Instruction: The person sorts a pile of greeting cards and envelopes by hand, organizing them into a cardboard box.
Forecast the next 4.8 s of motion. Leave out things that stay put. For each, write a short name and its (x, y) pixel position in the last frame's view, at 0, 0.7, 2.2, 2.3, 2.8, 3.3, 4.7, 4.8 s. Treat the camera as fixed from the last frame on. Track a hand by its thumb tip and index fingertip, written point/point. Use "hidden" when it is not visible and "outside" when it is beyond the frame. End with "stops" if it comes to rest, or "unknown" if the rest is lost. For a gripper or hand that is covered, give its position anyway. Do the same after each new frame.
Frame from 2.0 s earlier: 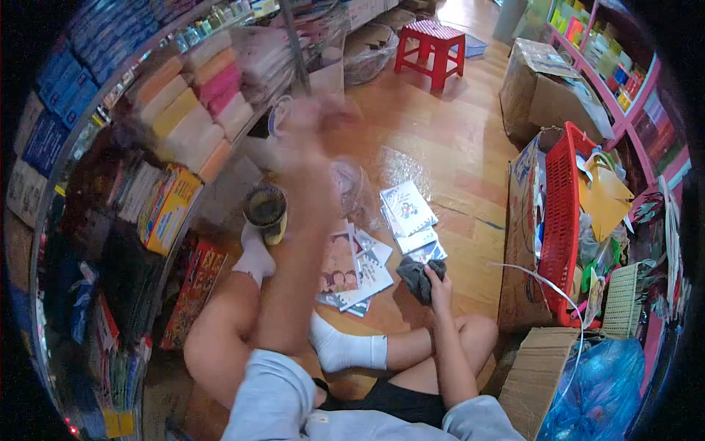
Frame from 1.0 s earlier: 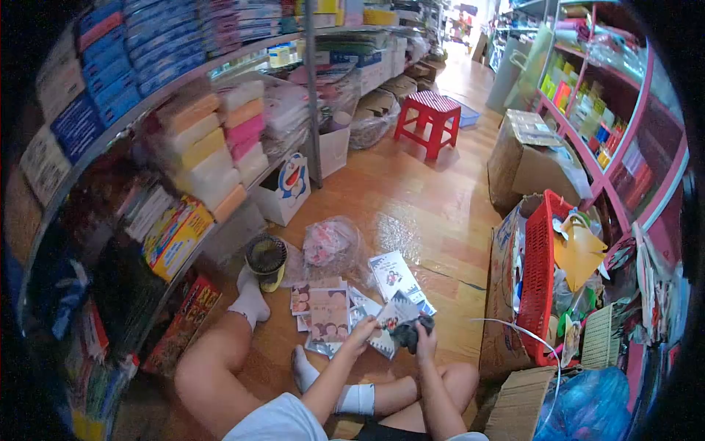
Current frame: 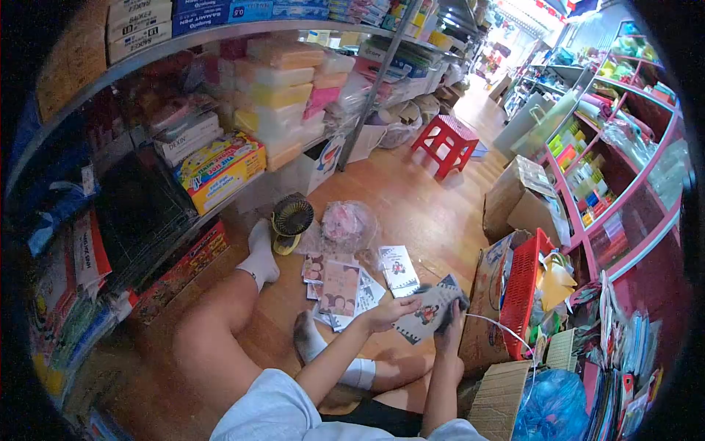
dark gray cleaning cloth: (456, 309) (423, 295) (436, 305) (442, 305) (410, 311) (421, 304) (434, 309) (434, 310)
white card with scooter illustration: (428, 312) (409, 313) (421, 312) (420, 314) (392, 313) (398, 311) (344, 296) (344, 296)
left hand: (421, 303)/(428, 301) (404, 299)/(412, 281) (422, 311)/(413, 293) (415, 304)/(407, 286) (395, 291)/(391, 287) (392, 300)/(390, 297) (398, 280)/(385, 259) (395, 282)/(378, 264)
right hand: (449, 303)/(451, 295) (417, 316)/(410, 310) (431, 312)/(430, 305) (437, 312)/(439, 306) (404, 313)/(399, 309) (415, 306)/(412, 303) (452, 308)/(443, 301) (452, 309)/(443, 302)

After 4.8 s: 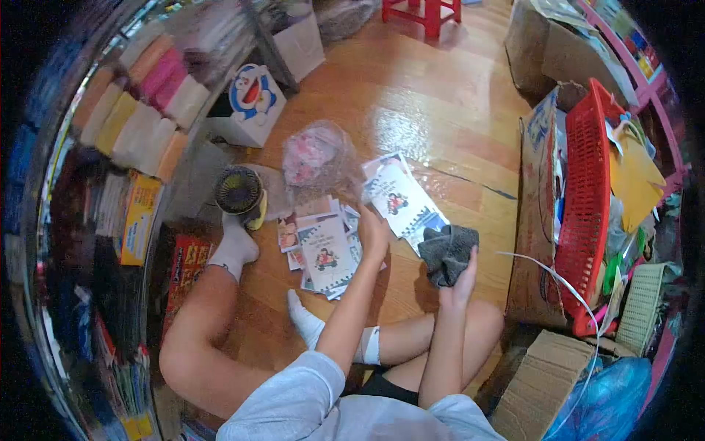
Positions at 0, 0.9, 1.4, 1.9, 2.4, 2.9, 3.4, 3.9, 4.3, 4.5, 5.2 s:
dark gray cleaning cloth: (447, 254) (448, 254) (403, 247) (381, 236) (378, 250) (382, 245) (376, 249) (378, 249) (329, 268) (331, 268) (284, 273)
small yellow and black fan: (240, 193) (240, 193) (240, 193) (240, 193) (240, 193) (241, 187) (251, 177) (245, 179) (241, 177) (246, 180) (248, 181)
white card with scooter illustration: (394, 197) (398, 203) (385, 217) (377, 244) (405, 259) (409, 253) (405, 254) (406, 252) (362, 270) (364, 269) (319, 275)
left hand: (389, 216)/(357, 199) (381, 234)/(376, 231) (383, 248)/(393, 239) (356, 238)/(390, 236) (306, 213)/(301, 207) (242, 179)/(216, 166) (254, 181)/(238, 156) (244, 179)/(233, 153) (241, 157)/(224, 155) (246, 157)/(236, 154) (256, 160)/(255, 155)
right hand: (475, 247)/(461, 235) (478, 251)/(464, 235) (399, 272)/(401, 249) (371, 274)/(379, 245) (392, 265)/(408, 235) (412, 253)/(406, 240) (405, 253)/(399, 244) (407, 250)/(399, 242) (257, 294)/(244, 318) (265, 295)/(244, 324) (234, 284)/(224, 315)

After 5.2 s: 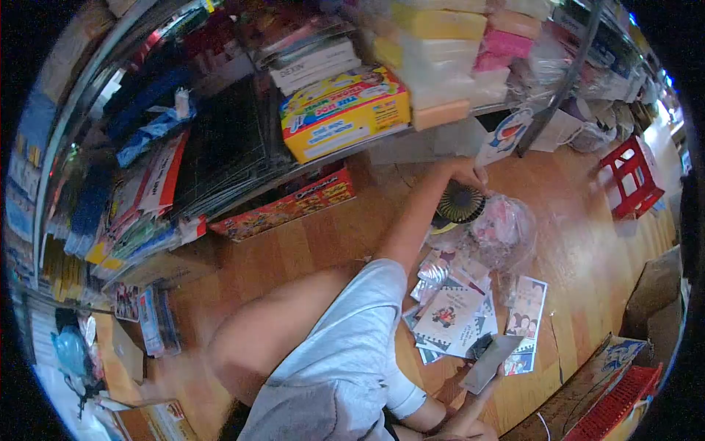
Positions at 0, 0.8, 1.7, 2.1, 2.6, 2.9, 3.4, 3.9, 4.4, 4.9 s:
dark gray cleaning cloth: (480, 347) (501, 352) (515, 374) (492, 360) (516, 383) (503, 363) (465, 344) (504, 358) (499, 377) (513, 391)
white card with scooter illustration: (490, 364) (501, 366) (476, 378) (480, 350) (486, 367) (484, 367) (451, 343) (480, 390) (456, 321) (448, 312)
left hand: (483, 196)/(479, 185) (514, 209)/(510, 201) (482, 360)/(490, 347) (487, 362)/(494, 351) (489, 363)/(494, 334) (491, 362)/(502, 344) (480, 335)/(484, 336) (495, 389)/(497, 368) (465, 325)/(459, 294) (450, 342)/(464, 310)
right hand: (424, 312)/(356, 306) (507, 373)/(511, 357) (491, 382)/(509, 366) (469, 379)/(491, 363) (513, 391)/(513, 374) (488, 377)/(487, 360) (454, 362)/(453, 348) (495, 376)/(494, 359) (511, 385)/(515, 368) (524, 398)/(529, 388)

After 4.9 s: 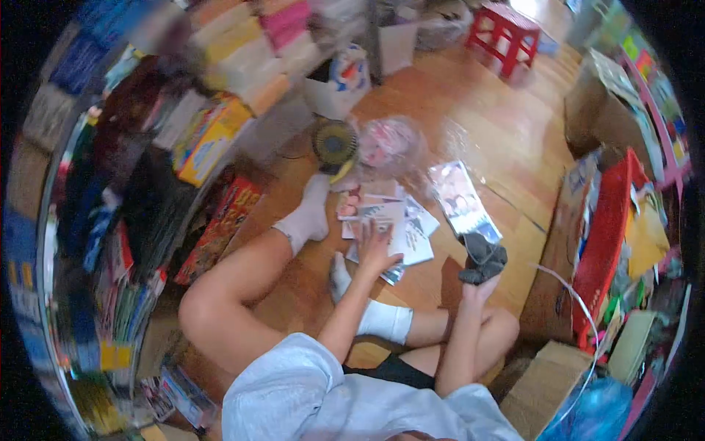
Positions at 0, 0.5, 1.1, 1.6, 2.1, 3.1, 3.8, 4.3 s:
dark gray cleaning cloth: (483, 258) (483, 263) (485, 262) (499, 256) (480, 238) (480, 245) (478, 252) (462, 251)
pink card with cartoon faces: (455, 190) (455, 190) (470, 222) (471, 228) (465, 240) (451, 265) (445, 270) (440, 235)
left hand: (398, 253)/(390, 221) (446, 218)/(453, 200) (462, 234)/(455, 207) (463, 235)/(462, 219) (456, 247)/(461, 239) (463, 252)/(471, 250) (459, 267)/(470, 255) (437, 236)/(428, 213)
right hand: (499, 258)/(496, 247) (501, 265)/(498, 254) (499, 265)/(499, 253) (503, 262)/(507, 252) (476, 248)/(487, 234) (468, 256)/(474, 242) (469, 259)/(479, 248) (451, 254)/(478, 244)

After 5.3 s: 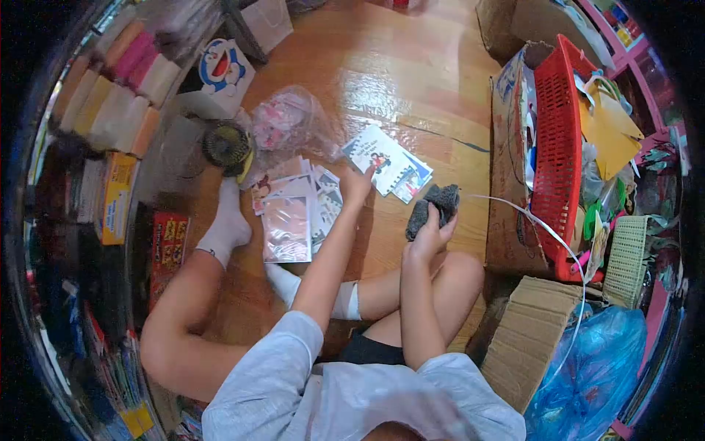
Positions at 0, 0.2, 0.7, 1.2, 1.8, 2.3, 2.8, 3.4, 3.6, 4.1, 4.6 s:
dark gray cleaning cloth: (433, 209) (440, 207) (428, 204) (423, 205) (348, 201) (328, 225) (366, 182) (328, 214) (375, 187) (316, 244) (414, 204)
white card with scooter illustration: (377, 159) (380, 154) (388, 160) (360, 178) (310, 236) (284, 227) (310, 233) (281, 221) (306, 235) (276, 210) (265, 228)
left hand: (375, 170)/(361, 173) (373, 164)/(355, 163) (386, 174)/(357, 160) (354, 185)/(343, 180) (331, 216)/(339, 196) (305, 210)/(316, 190) (343, 222)/(358, 199) (302, 215)/(308, 192) (318, 216)/(324, 199) (293, 201)/(297, 195) (308, 204)/(287, 197)
right hand: (433, 205)/(450, 200) (439, 203)/(456, 198) (428, 201)/(442, 191) (422, 202)/(436, 190) (343, 225)/(346, 195) (327, 242)/(329, 223) (356, 215)/(361, 187) (329, 226)/(343, 197) (373, 186)/(370, 175) (318, 245)/(314, 233) (420, 199)/(420, 190)

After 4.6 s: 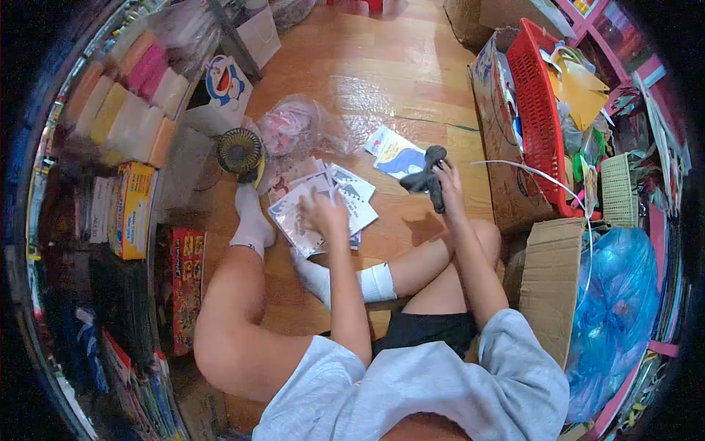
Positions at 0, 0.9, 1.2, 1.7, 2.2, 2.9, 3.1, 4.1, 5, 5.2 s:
dark gray cleaning cloth: (430, 176) (408, 177) (421, 177) (444, 175) (375, 186) (371, 183) (363, 188) (417, 178) (401, 192) (406, 181)
white card with scooter illustration: (303, 214) (320, 206) (320, 206) (320, 206) (320, 206) (320, 206) (320, 206) hidden hidden hidden
blue and yellow illustrated card: (404, 161) (438, 187) (404, 163) (398, 163) (378, 183) (390, 187) (367, 183) (310, 213) stops
white floral 20-10 card: (379, 141) (379, 141) (379, 141) (379, 141) (379, 141) (379, 141) (379, 141) (401, 149) (359, 181) (361, 175)
left hand: (333, 194)/(310, 191) (401, 178)/(403, 168) (388, 172)/(393, 164) (373, 164)/(375, 155) (348, 179)/(368, 173) (357, 187)/(373, 173) (339, 191)/(353, 177) (383, 150)/(365, 141) (330, 180)/(327, 172) (340, 184)/(330, 184)
right hand: (434, 170)/(431, 164) (408, 174)/(411, 165) (421, 167)/(426, 148) (449, 159)/(448, 151) (391, 209)/(377, 182) (377, 206)/(371, 182) (375, 211)/(365, 191) (425, 162)/(421, 160) (394, 182)/(393, 163) (402, 183)/(400, 159)

